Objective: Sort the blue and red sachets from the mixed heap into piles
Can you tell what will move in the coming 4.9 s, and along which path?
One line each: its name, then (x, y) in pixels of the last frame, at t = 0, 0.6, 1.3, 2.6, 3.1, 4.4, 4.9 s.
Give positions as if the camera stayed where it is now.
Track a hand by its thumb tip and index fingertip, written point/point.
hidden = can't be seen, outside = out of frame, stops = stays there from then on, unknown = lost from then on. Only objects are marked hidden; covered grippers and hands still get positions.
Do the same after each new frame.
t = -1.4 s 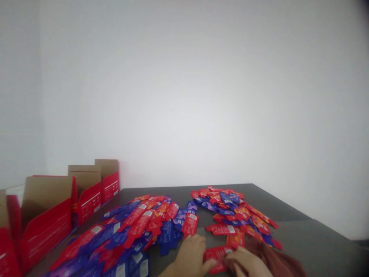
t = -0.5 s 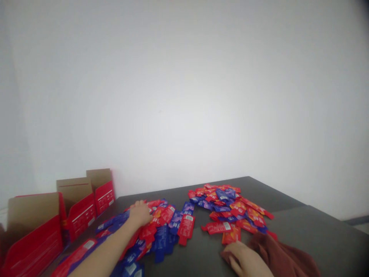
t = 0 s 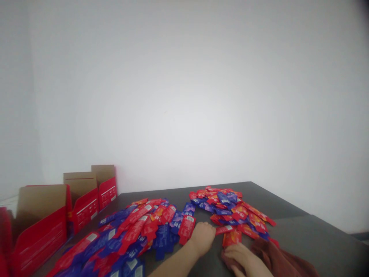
red sachet: (223, 229) (218, 265) (214, 266) (211, 270) (215, 266) (209, 258) (221, 262)
brown cloth: (283, 260) (288, 271) (284, 274) (280, 275) (288, 272) outside (287, 275)
left hand: (213, 238)/(215, 238) (202, 269)/(206, 258) outside/(210, 271) outside/(207, 274) outside/(205, 275) (193, 274)/(206, 256) outside/(207, 255)
right hand: (235, 261)/(225, 255) (233, 257)/(227, 254) (228, 261)/(220, 262) (219, 265)/(211, 259) (225, 261)/(218, 259) outside/(193, 276) (228, 273)/(219, 264)

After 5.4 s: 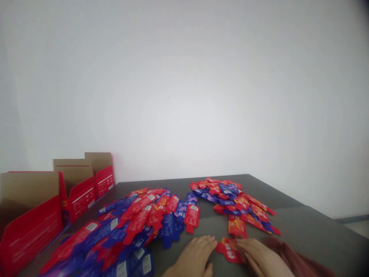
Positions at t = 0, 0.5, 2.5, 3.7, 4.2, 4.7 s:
red sachet: (231, 250) (221, 258) (213, 242) hidden (185, 221) (180, 222)
brown cloth: (294, 259) (289, 261) (263, 252) hidden hidden (292, 245)
blue-purple sachet: (191, 200) (191, 200) (191, 200) (190, 197) (186, 197) (183, 197)
blue-purple sachet: (181, 210) (181, 210) (181, 210) (181, 208) (177, 208) (174, 208)
left hand: (210, 270)/(218, 245) (217, 274)/(219, 252) (197, 250)/(205, 232) (210, 209)/(200, 200) (194, 205)/(187, 201) (243, 239)/(242, 224)
right hand: (243, 258)/(234, 251) (228, 249)/(223, 253) (205, 260)/(201, 254) unknown

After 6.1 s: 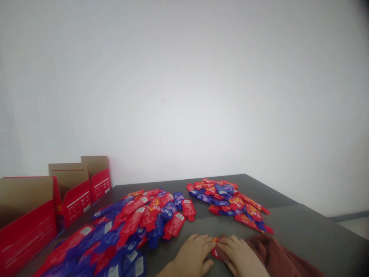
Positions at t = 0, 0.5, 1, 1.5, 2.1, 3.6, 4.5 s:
red and orange sachet: (216, 248) (216, 241) (212, 238) (212, 234) (213, 236) (209, 245) (223, 237)
brown cloth: (280, 256) (283, 255) (265, 256) (261, 255) (266, 257) (275, 253) (273, 248)
left hand: (213, 267)/(218, 248) (197, 245)/(199, 249) (202, 250)/(204, 234) (198, 245)/(202, 233) (199, 249)/(204, 234) (201, 255)/(204, 234) (197, 261)/(205, 237)
right hand: (225, 255)/(216, 249) (238, 250)/(230, 232) (215, 256)/(204, 252) (207, 259)/(200, 245) (209, 258)/(200, 249) (218, 242)/(211, 239) (227, 243)/(219, 238)

